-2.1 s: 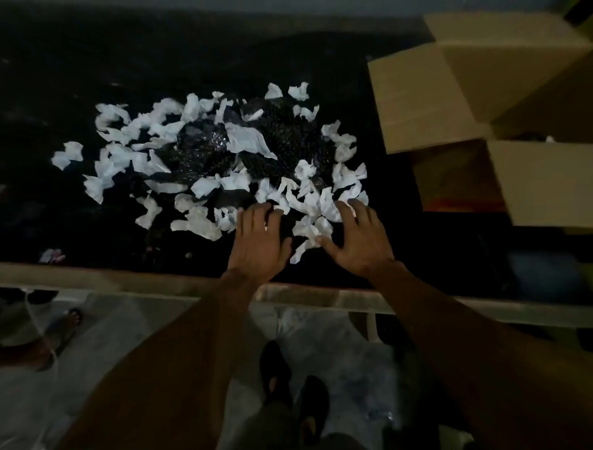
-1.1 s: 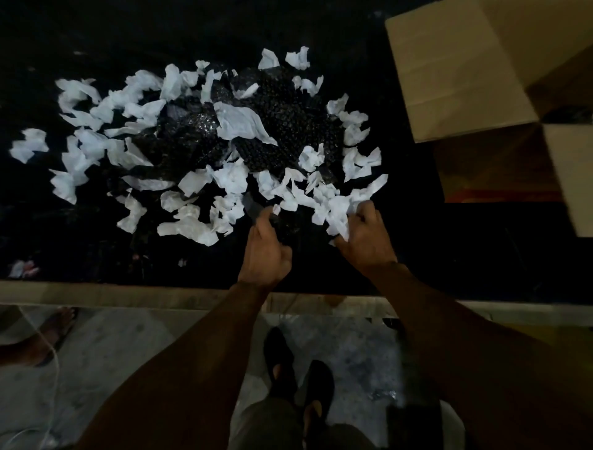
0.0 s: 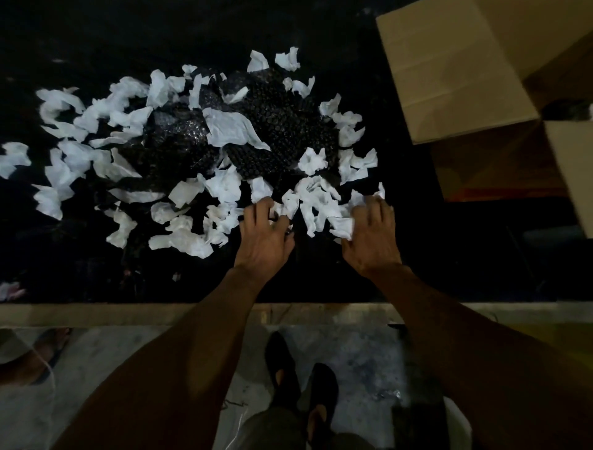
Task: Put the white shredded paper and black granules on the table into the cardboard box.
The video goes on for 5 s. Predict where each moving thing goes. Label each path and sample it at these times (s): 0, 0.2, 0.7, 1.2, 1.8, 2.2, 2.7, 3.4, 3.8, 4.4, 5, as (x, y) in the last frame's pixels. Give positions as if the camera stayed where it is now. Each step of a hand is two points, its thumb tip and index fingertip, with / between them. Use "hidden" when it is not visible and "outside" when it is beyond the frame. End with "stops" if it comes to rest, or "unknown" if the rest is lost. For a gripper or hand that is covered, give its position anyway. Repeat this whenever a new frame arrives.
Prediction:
handful of white paper scraps: (279, 213) (288, 207) (300, 212) (295, 207) (297, 194) (304, 79) outside outside (579, 10) (493, 95) (493, 95)
handful of white paper scraps: (342, 223) (340, 230) (331, 219) (337, 219) (363, 203) (369, 104) outside outside outside (540, 93) (540, 93)
left hand: (288, 233)/(279, 226) (287, 236)/(300, 204) (305, 217)/(295, 221) (306, 218)/(302, 206) (293, 203)/(304, 181) (309, 83)/(314, 61) outside outside outside/(583, 18) (526, 34)/(530, 12) (581, 8)/outside
right hand: (339, 240)/(353, 211) (333, 243)/(342, 196) (320, 220)/(338, 214) (329, 219)/(340, 209) (349, 204)/(364, 193) (333, 102)/(359, 76) outside outside outside (578, 42)/(569, 23) outside

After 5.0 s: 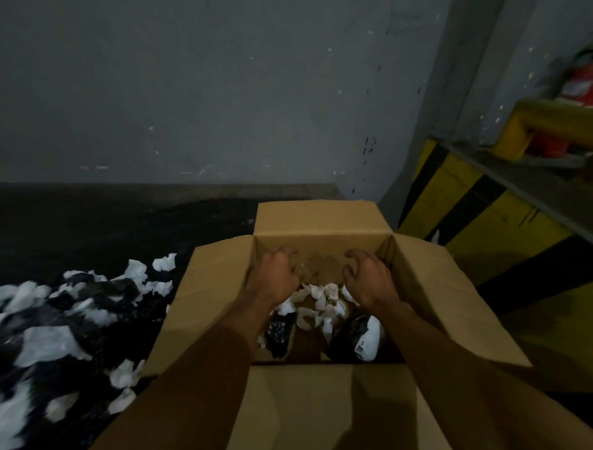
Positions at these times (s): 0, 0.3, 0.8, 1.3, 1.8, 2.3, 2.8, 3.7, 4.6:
handful of white paper scraps: outside outside outside outside outside outside outside (107, 415) (126, 425)
handful of white paper scraps: (2, 429) (2, 429) (2, 429) (2, 429) outside (12, 447) (71, 431) (138, 413) (183, 372)
left hand: (300, 263)/(297, 249) (271, 280)/(259, 256) (35, 365)/(36, 338) outside outside outside outside (101, 433)/(111, 398) (113, 419)/(96, 416)
right hand: (346, 266)/(346, 253) (310, 272)/(319, 258) (115, 326)/(140, 303) outside outside outside/(12, 435) (39, 435)/(58, 432) (121, 428)/(137, 405) (167, 378)/(185, 371)

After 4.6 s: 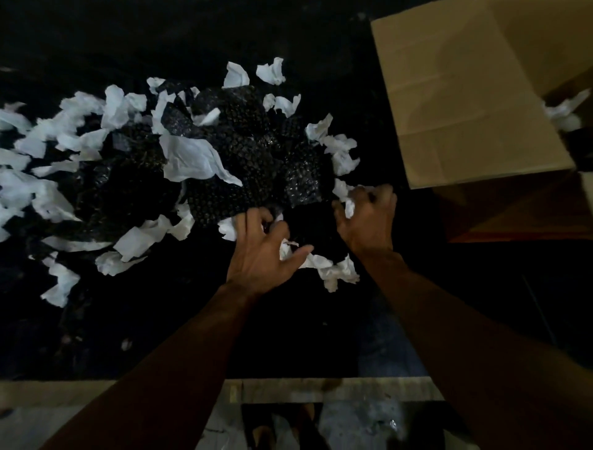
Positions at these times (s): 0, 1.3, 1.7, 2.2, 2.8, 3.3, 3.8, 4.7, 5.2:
handful of white paper scraps: (284, 250) (261, 251) (336, 86) (592, 6) (492, 68) (451, 147) (451, 147) hidden hidden
handful of white paper scraps: (347, 202) (348, 273) (567, 113) outside outside (558, 121) stops
left hand: (303, 242)/(280, 239) (250, 278)/(256, 262) (386, 116)/(388, 39) outside outside (582, 38)/(579, 5) outside (163, 223)/(142, 176) (228, 225)/(189, 145)
right hand: (339, 206)/(354, 201) (326, 283)/(337, 261) (476, 124)/(537, 48) outside outside outside outside (271, 188)/(276, 140) (254, 189)/(251, 145)

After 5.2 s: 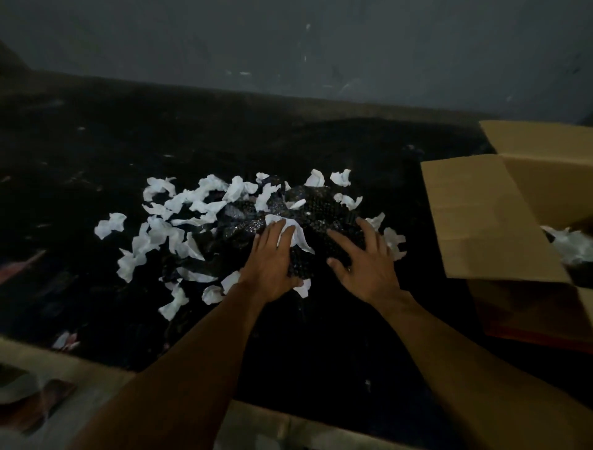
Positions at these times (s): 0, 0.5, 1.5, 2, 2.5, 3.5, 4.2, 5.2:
small wad of black wrap and paper: (290, 235) (303, 250) (303, 242) (312, 246) (314, 257) (300, 181) outside outside
black bubble wrap bunch: (329, 235) (341, 241) (337, 249) (345, 251) (344, 258) (361, 193) outside outside
left hand: (303, 281)/(290, 223) (323, 272)/(313, 234) (304, 252)/(310, 233) (326, 253)/(315, 249) (324, 257)/(318, 250) (323, 183)/(311, 166) outside outside/(590, 176)
right hand: (328, 258)/(331, 229) (330, 270)/(340, 249) (345, 255)/(349, 243) (351, 252)/(354, 251) (333, 263)/(351, 249) (349, 196)/(368, 171) outside outside

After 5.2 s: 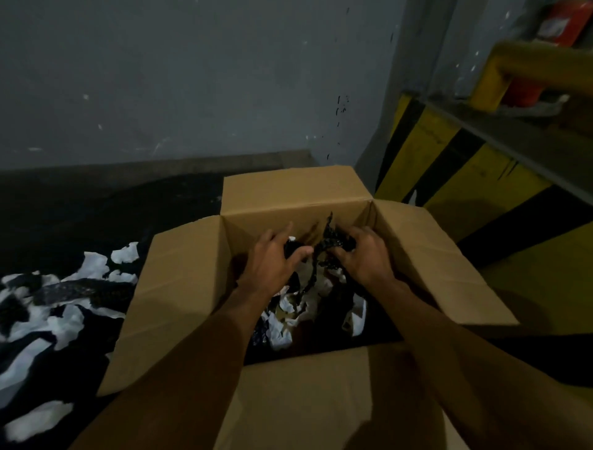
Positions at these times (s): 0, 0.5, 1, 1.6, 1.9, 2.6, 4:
small wad of black wrap and paper: (294, 249) (282, 289) (282, 289) hidden hidden hidden hidden
black bubble wrap bunch: (334, 249) (322, 282) stops
left hand: (310, 244)/(288, 221) (283, 241)/(281, 228) (279, 236)/(276, 222) (72, 319)/(57, 289) outside outside outside
right hand: (330, 250)/(337, 229) (325, 249)/(330, 231) (341, 240)/(340, 225) (159, 277)/(173, 258) outside outside outside

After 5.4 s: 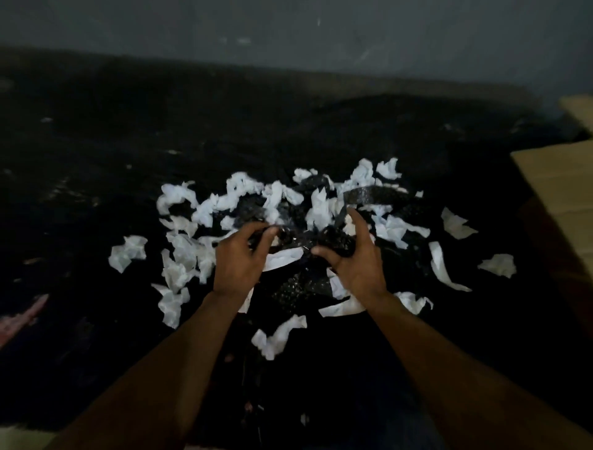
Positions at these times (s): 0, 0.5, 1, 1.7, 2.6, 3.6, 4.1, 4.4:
black bubble wrap with paper strips: (301, 262) (329, 155) (533, 98) outside outside stops
left hand: (273, 228)/(268, 228) (303, 103)/(283, 85) (569, 8)/outside outside outside (484, 301)/(450, 269) (447, 326)/(430, 302) (446, 309)/(418, 274)
right hand: (311, 248)/(347, 207) (362, 104)/(432, 49) outside outside outside (545, 257)/(526, 232) (491, 303)/(491, 287) (480, 272)/(497, 250)

